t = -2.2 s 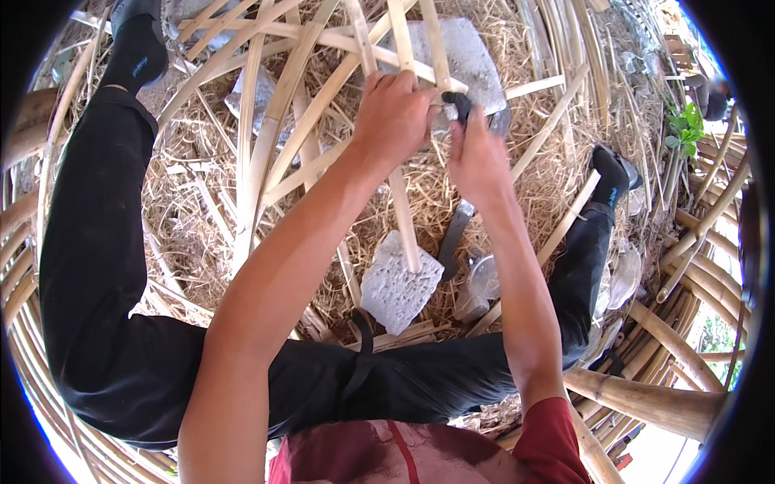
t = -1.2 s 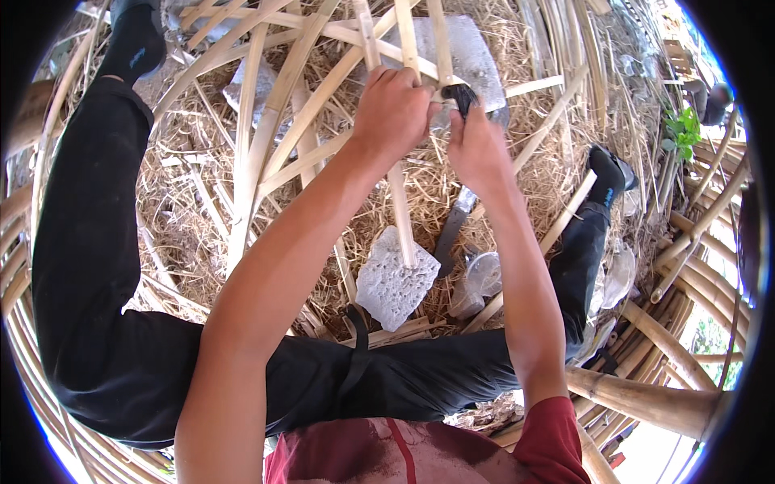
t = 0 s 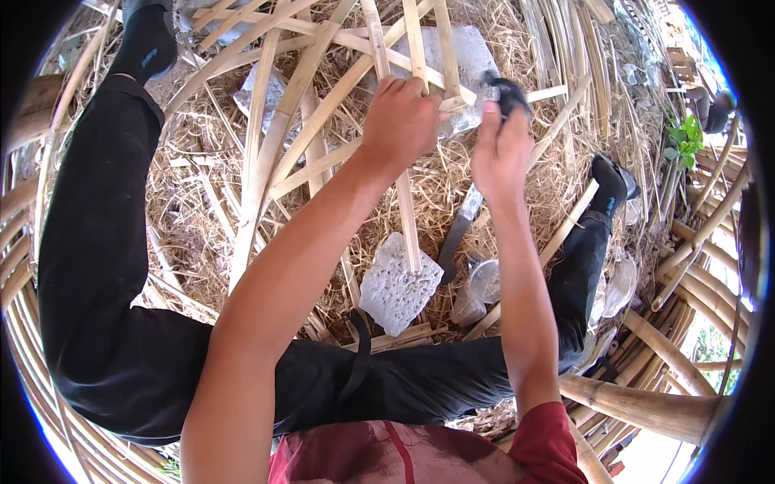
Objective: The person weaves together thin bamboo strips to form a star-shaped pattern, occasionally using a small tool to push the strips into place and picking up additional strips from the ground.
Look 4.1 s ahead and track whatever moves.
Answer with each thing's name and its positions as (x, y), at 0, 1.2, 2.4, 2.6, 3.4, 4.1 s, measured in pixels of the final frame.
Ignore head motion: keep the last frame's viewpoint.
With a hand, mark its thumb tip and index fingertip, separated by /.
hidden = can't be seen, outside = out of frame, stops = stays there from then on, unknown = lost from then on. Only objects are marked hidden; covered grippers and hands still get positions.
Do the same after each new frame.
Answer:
woven bamboo star frame: (345, 77) (344, 75) (366, 55) (357, 37) (304, 54) (314, 50)
small black hammer: (509, 102) (525, 198) stops
long machete: (470, 206) (470, 206) (511, 195) (500, 184) stops
left hand: (437, 116)/(435, 101) (438, 115)/(433, 103) (399, 113)/(358, 125) (385, 106)/(347, 124) (274, 183)/(232, 147) (254, 165)/(250, 165)
right hand: (481, 110)/(484, 113) (484, 210)/(503, 211) (458, 220)/(479, 206) (446, 219)/(465, 206) (305, 234)/(313, 226) (285, 156)/(280, 159)

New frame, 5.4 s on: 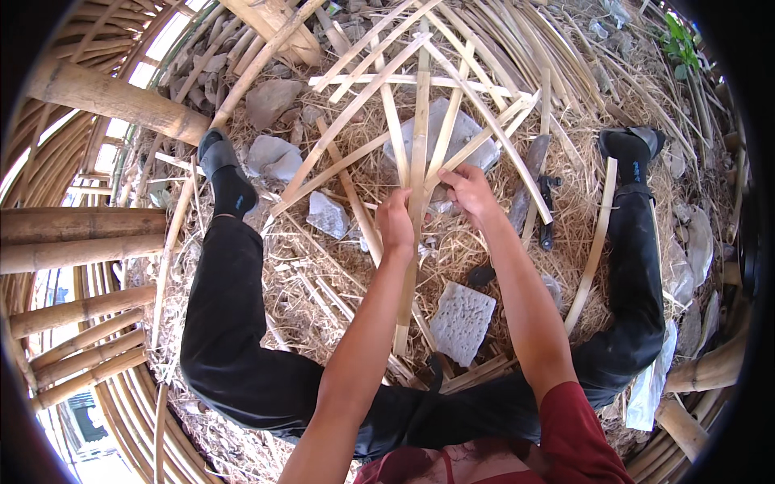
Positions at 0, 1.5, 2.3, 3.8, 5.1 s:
woven bamboo star frame: (421, 115) (396, 131) (418, 128) (406, 128) (396, 130)
left hand: (400, 190)/(416, 195) (412, 196)/(408, 200) (422, 189)/(420, 192) (401, 194)/(406, 195) (427, 189)/(415, 204)
right hand: (438, 174)/(434, 177) (426, 176)/(443, 164) (441, 174)/(456, 169) (434, 203)/(450, 166) (434, 185)/(460, 168)

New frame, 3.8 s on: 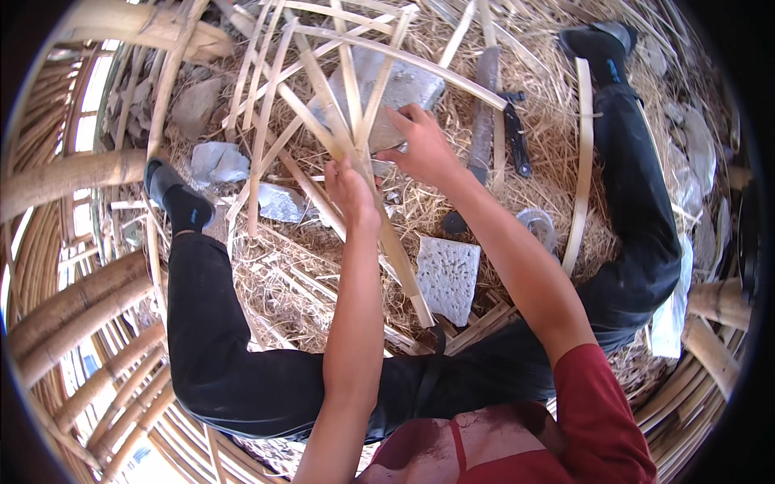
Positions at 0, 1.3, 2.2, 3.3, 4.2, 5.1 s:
left hand: (345, 157)/(352, 155) (372, 143)/(365, 161) (375, 138)/(370, 155) (378, 137)/(371, 148) (382, 133)/(374, 151) (377, 138)/(378, 153)
right hand: (385, 155)/(392, 109) (381, 135)/(407, 108) (546, 236)/(549, 230) (546, 242)/(544, 234) (551, 235)/(550, 230) (466, 147)/(463, 146)

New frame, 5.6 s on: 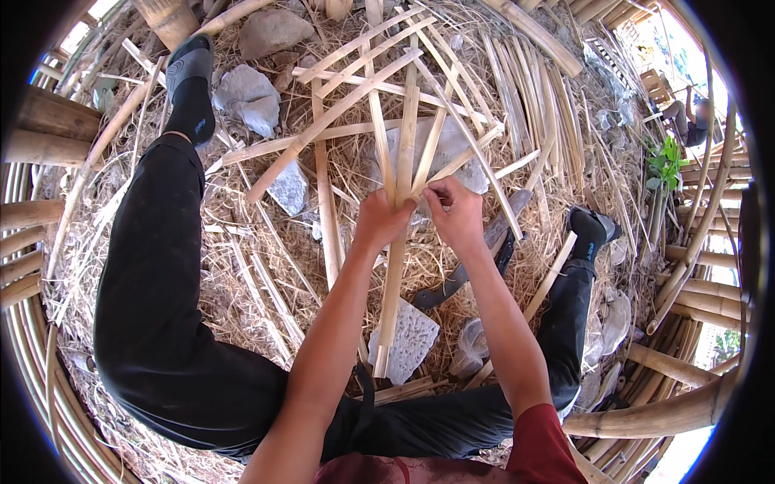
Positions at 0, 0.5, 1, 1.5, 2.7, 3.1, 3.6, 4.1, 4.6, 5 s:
small black hammer: (504, 254) (504, 254) (504, 254) (504, 254) (504, 254) (503, 255) (514, 264) (530, 245) (479, 187) (482, 191)
left hand: (413, 202)/(405, 203) (398, 194)/(390, 181) (416, 208)/(411, 189) (416, 203)/(410, 189) (418, 196)/(413, 191) stops
right hand: (428, 192)/(433, 187) (429, 192)/(434, 191) (427, 195)/(431, 194) (431, 195)/(430, 191) (458, 206)/(459, 199) (493, 267)/(512, 266) (511, 278)/(521, 271) (521, 261)/(516, 269) (462, 209)/(473, 221) (464, 216)/(472, 228)

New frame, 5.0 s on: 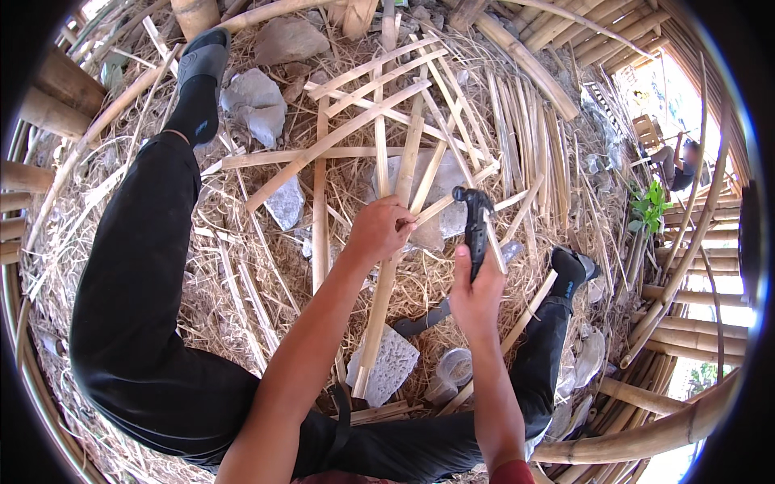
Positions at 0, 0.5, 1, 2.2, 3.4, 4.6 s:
small black hammer: (476, 227) (465, 227) (468, 247) (452, 286) (398, 355) (407, 354)
left hand: (413, 228)/(411, 221) (413, 226)/(410, 221) (409, 218)/(405, 201) (397, 225)/(381, 235) (396, 220)/(373, 213) (404, 226)/(381, 219)
right hand: (457, 250)/(462, 262) (456, 245)/(459, 258) (455, 261)/(458, 274) (430, 293)/(435, 304) (382, 362)/(386, 363) (390, 360)/(393, 357)

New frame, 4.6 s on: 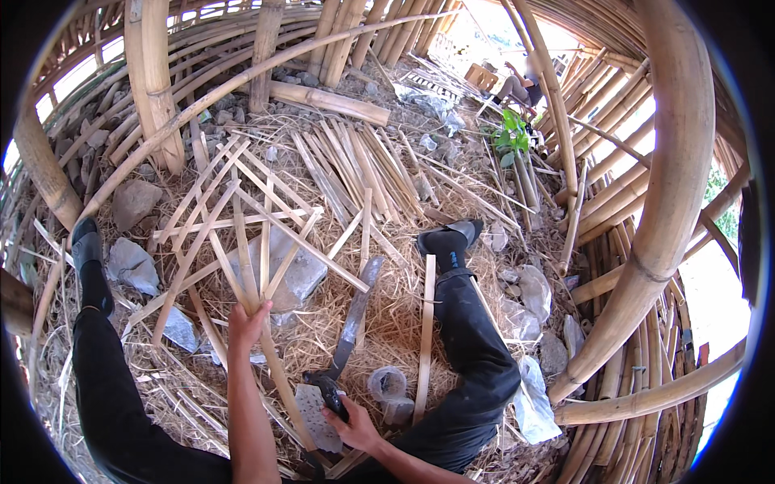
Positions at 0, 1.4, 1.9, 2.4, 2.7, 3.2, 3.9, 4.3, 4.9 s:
small black hammer: (332, 398) (298, 291) (293, 285) (304, 267) (303, 273) (293, 293) (316, 278) (324, 302) (322, 302)
left hand: (269, 303)/(256, 307) (280, 305)/(263, 304) (280, 306)/(264, 307) (280, 306)/(264, 308) (279, 307)/(261, 308) (276, 302)/(259, 301) (282, 306)/(262, 307) (292, 312)/(273, 314) (287, 307)/(269, 313)
right hand: (324, 410)/(330, 407) (297, 310)/(307, 304) (299, 298)/(310, 297) (297, 293)/(310, 292) (300, 298)/(311, 293) (298, 304)/(308, 296) (305, 302)/(314, 292) (319, 319)/(327, 313) (312, 316)/(317, 316)

